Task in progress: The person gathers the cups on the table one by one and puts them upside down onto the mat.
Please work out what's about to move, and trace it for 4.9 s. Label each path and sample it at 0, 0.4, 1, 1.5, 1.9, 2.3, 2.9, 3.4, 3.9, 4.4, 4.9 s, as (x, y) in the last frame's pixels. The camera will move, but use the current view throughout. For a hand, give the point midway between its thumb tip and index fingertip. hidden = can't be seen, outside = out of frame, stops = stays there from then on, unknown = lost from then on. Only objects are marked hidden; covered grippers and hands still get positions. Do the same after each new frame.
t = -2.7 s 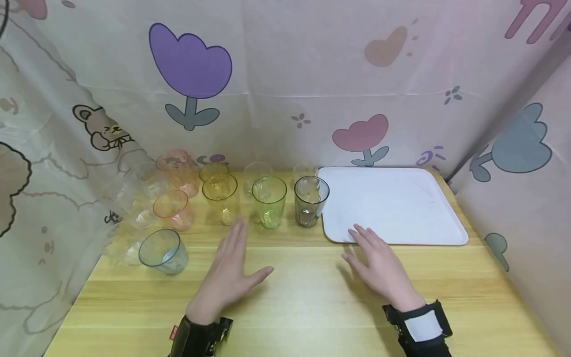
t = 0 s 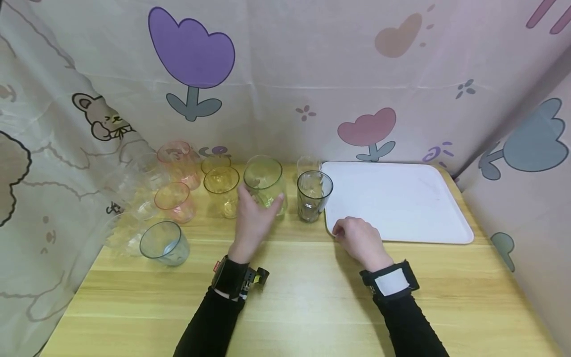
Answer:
tall green glass: (266, 184) (261, 179) (271, 180) (294, 189) (306, 195) (306, 196) (341, 189) (390, 177) (409, 171) (423, 163) (434, 164)
left hand: (269, 186) (262, 179) (266, 176) (292, 188) (303, 193) (304, 194) (320, 204) (349, 236) (354, 241) (348, 238) (349, 238)
right hand: (342, 238) (342, 237) (344, 217) (348, 194) (342, 197) (342, 200) (381, 190) (432, 180) (433, 160) (445, 145) (457, 144)

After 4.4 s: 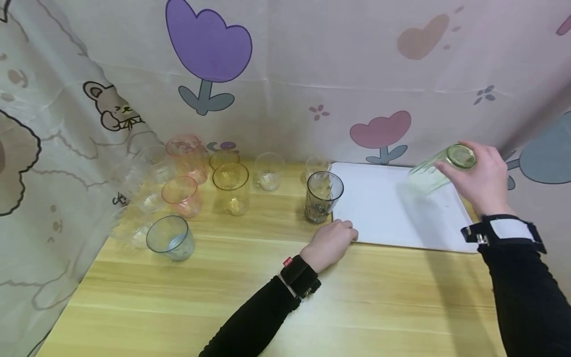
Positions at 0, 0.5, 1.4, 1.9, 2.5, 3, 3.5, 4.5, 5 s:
tall green glass: (440, 170) (449, 170) (445, 169) (447, 170) (462, 168) stops
left hand: (356, 242) (357, 242) (357, 242) (356, 242) (370, 227) (355, 193) (327, 178) (324, 197) (321, 189)
right hand: (462, 152) (472, 151) (468, 151) (470, 143) (413, 151) (368, 194) (346, 230) (346, 238) (344, 235)

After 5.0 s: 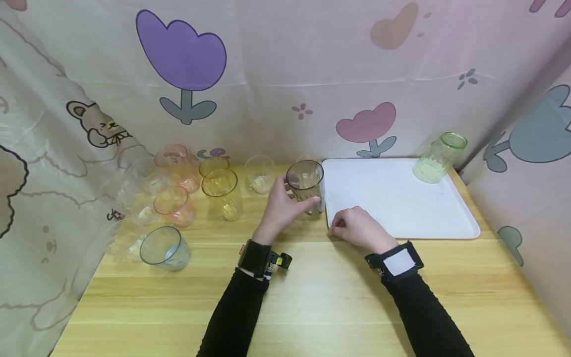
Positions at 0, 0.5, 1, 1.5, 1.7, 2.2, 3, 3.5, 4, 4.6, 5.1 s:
tall smoky gray glass: (306, 186) (305, 178) (312, 175) (320, 176) (324, 175) (339, 167) (387, 172) (424, 176) (441, 182) (447, 183) (448, 182)
left hand: (309, 187) (304, 177) (309, 176) (312, 171) (318, 176) (347, 223) (344, 237) stops
right hand: (337, 232) (340, 193) (340, 186) (348, 183) (352, 180) (370, 172) (411, 164) (446, 164) (465, 161) (470, 159) (474, 158)

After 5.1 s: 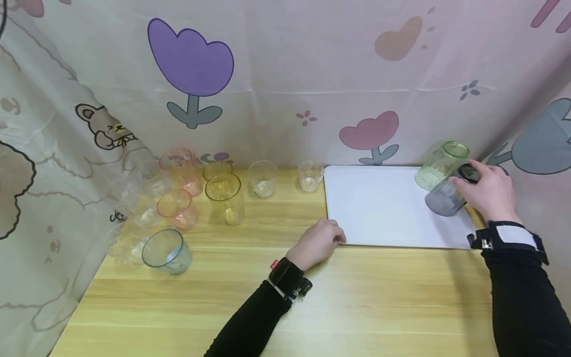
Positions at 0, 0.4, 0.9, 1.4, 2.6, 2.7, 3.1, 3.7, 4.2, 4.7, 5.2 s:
clear faceted tumbler: (262, 178) (262, 178) (262, 178) (262, 178) (263, 176) (263, 176) (263, 177) (273, 172) (292, 170) (312, 174) (330, 182)
left hand: (346, 246) (346, 246) (345, 235) (306, 189) (264, 177) (265, 178) (264, 176) (272, 168) (289, 163) (306, 167) (324, 173)
right hand: (476, 168) (481, 155) (403, 176) (353, 212) (340, 241) (340, 241) (339, 241) (340, 241) (339, 241) (340, 197) (342, 191)

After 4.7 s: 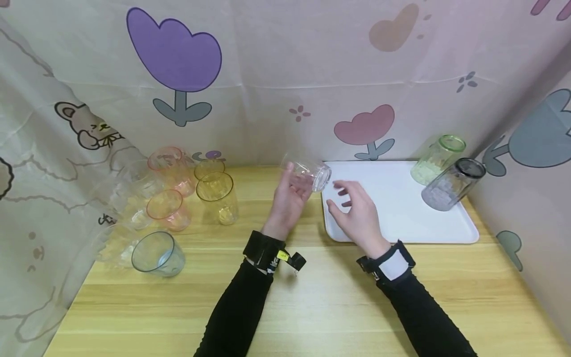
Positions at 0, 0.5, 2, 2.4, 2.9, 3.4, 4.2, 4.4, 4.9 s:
clear faceted tumbler: (307, 172) (326, 180) (384, 173) (406, 187) (432, 204) (451, 214) (457, 219) stops
left hand: (301, 164) (318, 170) (334, 210) (333, 218) stops
right hand: (336, 195) (338, 188) (398, 164) (413, 171) (441, 183) (463, 193) (473, 202) (475, 202) (486, 190)

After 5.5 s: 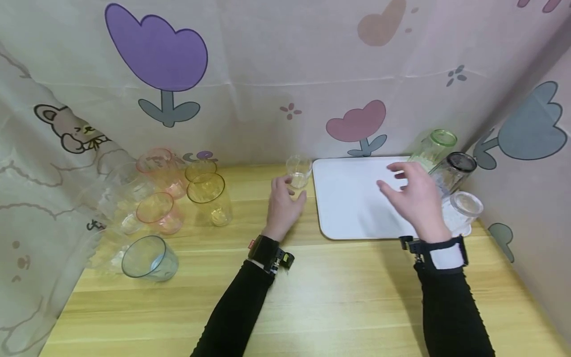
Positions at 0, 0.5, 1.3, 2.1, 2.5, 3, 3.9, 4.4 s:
small clear glass: (299, 171) (299, 171) (298, 170) (294, 167) (301, 168) (302, 161) (326, 156) (350, 155)
left hand: (303, 186) (294, 174) (300, 172) (295, 168) (298, 168) (302, 160) (321, 174) (328, 204)
right hand: (391, 176) (328, 228) (327, 236) (327, 232) (325, 187) (317, 158) (340, 150) (363, 148)

